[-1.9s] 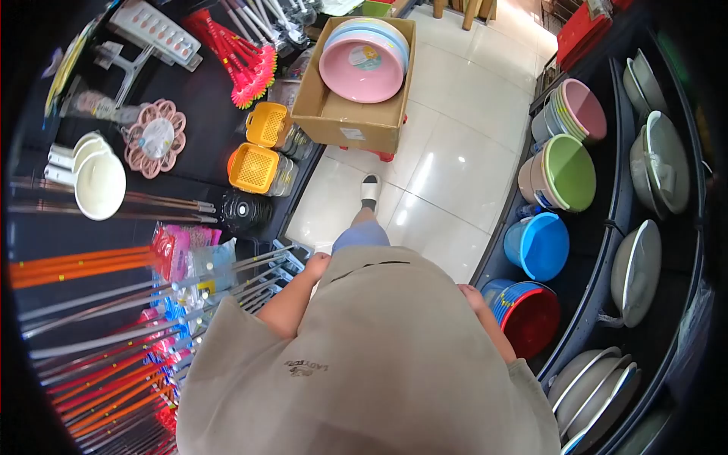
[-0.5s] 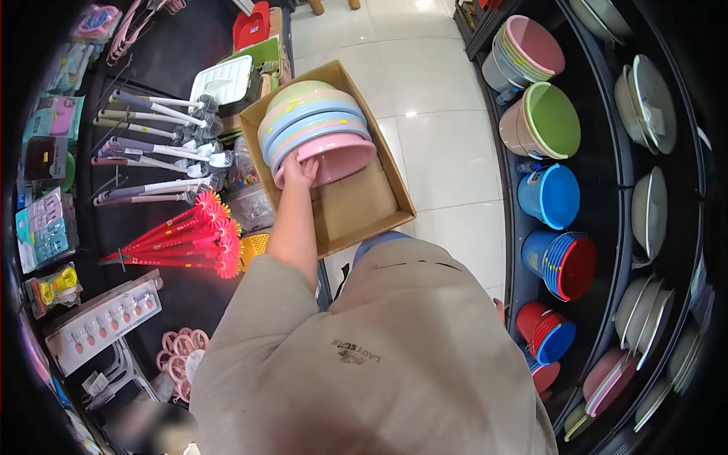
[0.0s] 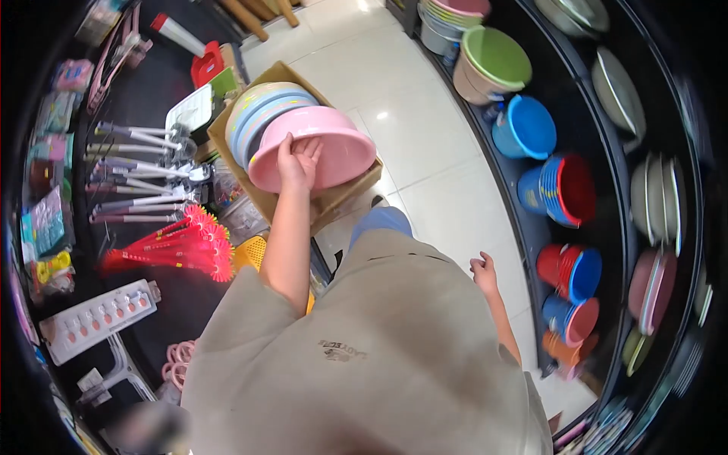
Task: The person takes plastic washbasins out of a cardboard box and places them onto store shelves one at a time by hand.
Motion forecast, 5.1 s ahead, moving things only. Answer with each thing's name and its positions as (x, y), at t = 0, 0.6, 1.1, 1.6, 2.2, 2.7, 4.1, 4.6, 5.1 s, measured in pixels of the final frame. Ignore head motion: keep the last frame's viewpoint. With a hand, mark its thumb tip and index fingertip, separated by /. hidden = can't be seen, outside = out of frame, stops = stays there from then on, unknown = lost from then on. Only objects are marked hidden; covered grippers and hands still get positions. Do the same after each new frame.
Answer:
pink plastic washbasin: (315, 151) (567, 294) (569, 344) (598, 350) (586, 401) (595, 418) (645, 378) (640, 365) (639, 362)
left hand: (288, 137)/(300, 132) (551, 284)/(570, 260) (602, 355)/(608, 349) (608, 314)/(623, 290) (602, 372)/(608, 361) (603, 401)/(613, 381) (648, 361)/(657, 344) (644, 350)/(650, 338) (640, 349)/(644, 336)
right hand: (472, 263)/(480, 256) (513, 343)/(524, 332) (539, 365)/(541, 360) (559, 381)/(557, 374) (537, 433)/(539, 421) (553, 453)/(558, 442) (637, 396)/(640, 390) (635, 375)/(636, 372) (631, 375)/(633, 371)

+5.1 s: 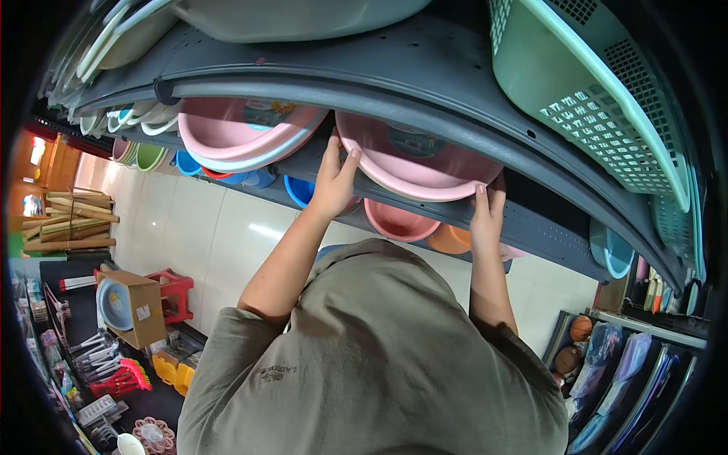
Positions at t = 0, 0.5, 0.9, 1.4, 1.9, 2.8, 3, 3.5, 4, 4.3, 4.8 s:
pink plastic washbasin: (417, 158) (392, 135) stops
light blue plastic washbasin: (116, 304) (116, 304) (116, 304) (116, 304) (116, 304) (116, 304) (116, 304) (116, 304) (116, 304) (108, 309) (88, 276)
left hand: (356, 154)/(342, 130) (286, 257)/(290, 249) (270, 371)/(265, 365) (306, 392)/(309, 394) (243, 375)/(242, 374) (175, 347)/(178, 351) (134, 341)/(140, 340) (103, 312)/(110, 310) (105, 314)/(107, 309) (97, 315)/(99, 312) (76, 286)/(79, 282)
right hand: (481, 185)/(494, 170) (359, 254)/(355, 249) (259, 323)/(262, 313) (215, 332)/(215, 323) (203, 264)/(211, 259) (173, 260)/(178, 256) (158, 262)/(164, 257) (140, 276)/(144, 272) (165, 288)/(171, 284) (149, 276)/(154, 273) (101, 274)/(97, 255)

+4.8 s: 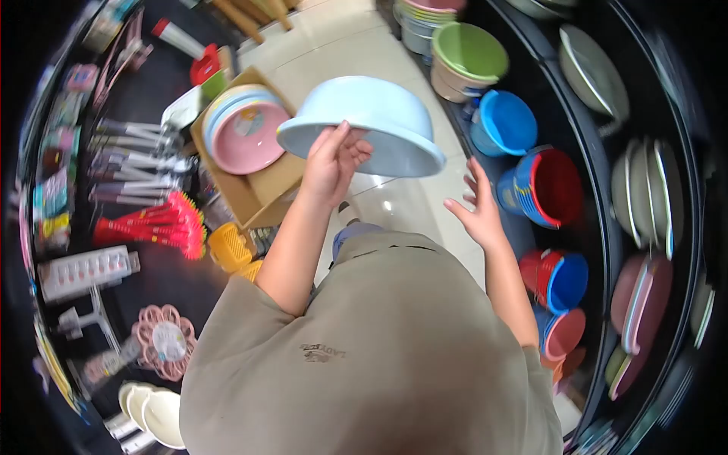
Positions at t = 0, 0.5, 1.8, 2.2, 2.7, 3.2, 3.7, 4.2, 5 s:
light blue plastic washbasin: (363, 127) (543, 242) (514, 374) (514, 414) (530, 420) (576, 413) (607, 393) (617, 373) (605, 359)
left hand: (341, 124)/(356, 123) (551, 203)/(567, 183) (545, 364)/(577, 357) (534, 415)/(565, 399) (549, 418)/(576, 402) (590, 408)/(614, 391) (612, 399)/(635, 379) (635, 384)/(644, 368) (620, 373)/(629, 361)
right hand: (449, 199)/(472, 164) (548, 306)/(552, 303) (482, 415)/(485, 412) outside outside outside (600, 440)/(605, 434) (627, 409)/(629, 399) (618, 394)/(618, 389)

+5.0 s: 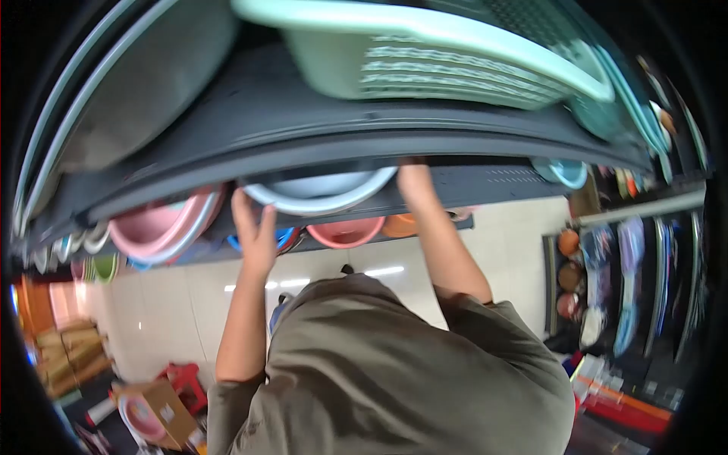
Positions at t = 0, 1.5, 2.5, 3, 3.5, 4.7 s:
pink plastic washbasin: (144, 416) (144, 416) (144, 416) (144, 416) (142, 413) (125, 416)
left hand: (268, 207)/(244, 185) (245, 431)/(249, 429) (179, 433)/(182, 434) (143, 438)/(144, 440) (138, 431)/(136, 433) (125, 438)/(124, 440)
right hand: (399, 147)/(401, 139) (204, 354)/(209, 349) (161, 330)/(164, 327) (149, 373)/(151, 368) (165, 389)/(169, 385) (192, 396)/(197, 390)

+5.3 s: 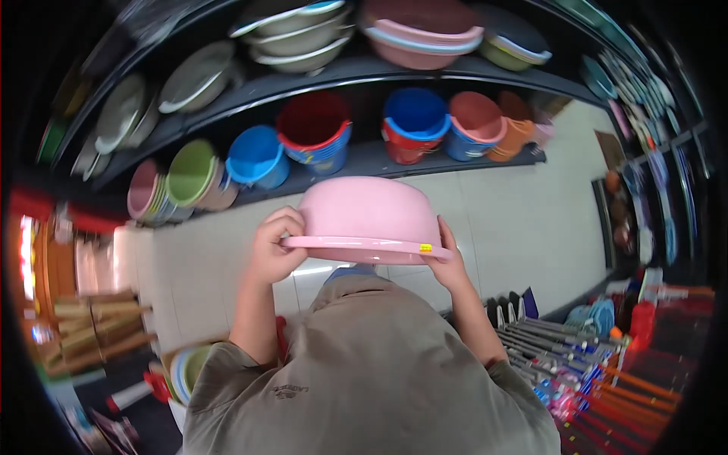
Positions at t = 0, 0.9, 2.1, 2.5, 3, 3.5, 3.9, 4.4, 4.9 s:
pink plastic washbasin: (366, 222) (522, 137) (545, 54) (542, 44) (522, 50) (514, 34) stops
left hand: (301, 244)/(295, 239) (479, 117)/(476, 95) (532, 39)/(507, 33) (531, 26)/(497, 18) (506, 37)/(493, 30) (492, 101)/(490, 103) (476, 259)/(465, 264) (498, 290)/(492, 297) (468, 299)/(474, 300)
right hand: (422, 251)/(442, 217) (551, 187)/(545, 188) (598, 71)/(590, 69) (576, 42)/(569, 36) (546, 49)/(543, 40) (546, 73)/(540, 73) (516, 128)/(507, 130) (459, 175)/(451, 175) (401, 189)/(399, 186)

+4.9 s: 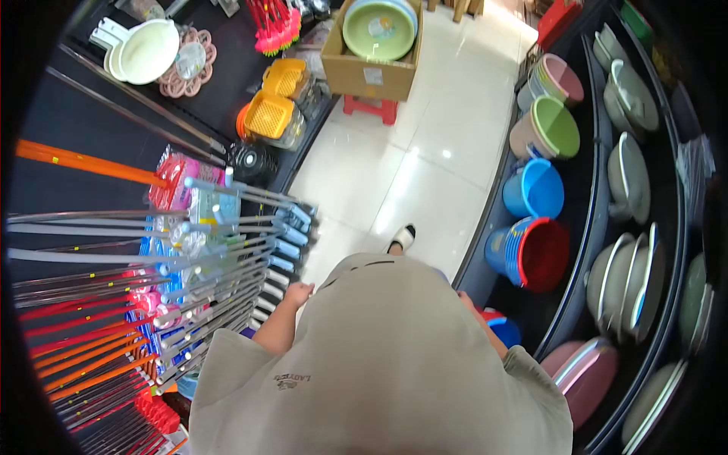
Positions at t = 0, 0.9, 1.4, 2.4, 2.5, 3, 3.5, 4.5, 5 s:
light green plastic washbasin: (379, 31) (379, 31) (379, 31) (384, 16) (394, 14) (483, 129) (461, 282) (443, 369) (411, 454)
left hand: (313, 287)/(308, 292) (346, 154)/(345, 164) (356, 16)/(356, 21) outside outside (462, 86)/(483, 100) (428, 234)/(444, 277) (445, 395)/(446, 428) (442, 453)/outside
right hand: (450, 292)/(452, 293) (473, 194)/(472, 194) (454, 128)/(454, 136) (428, 135)/(431, 141) (427, 125)/(432, 132) (423, 185)/(464, 216) (373, 238)/(407, 304) (399, 386)/(396, 391) outside

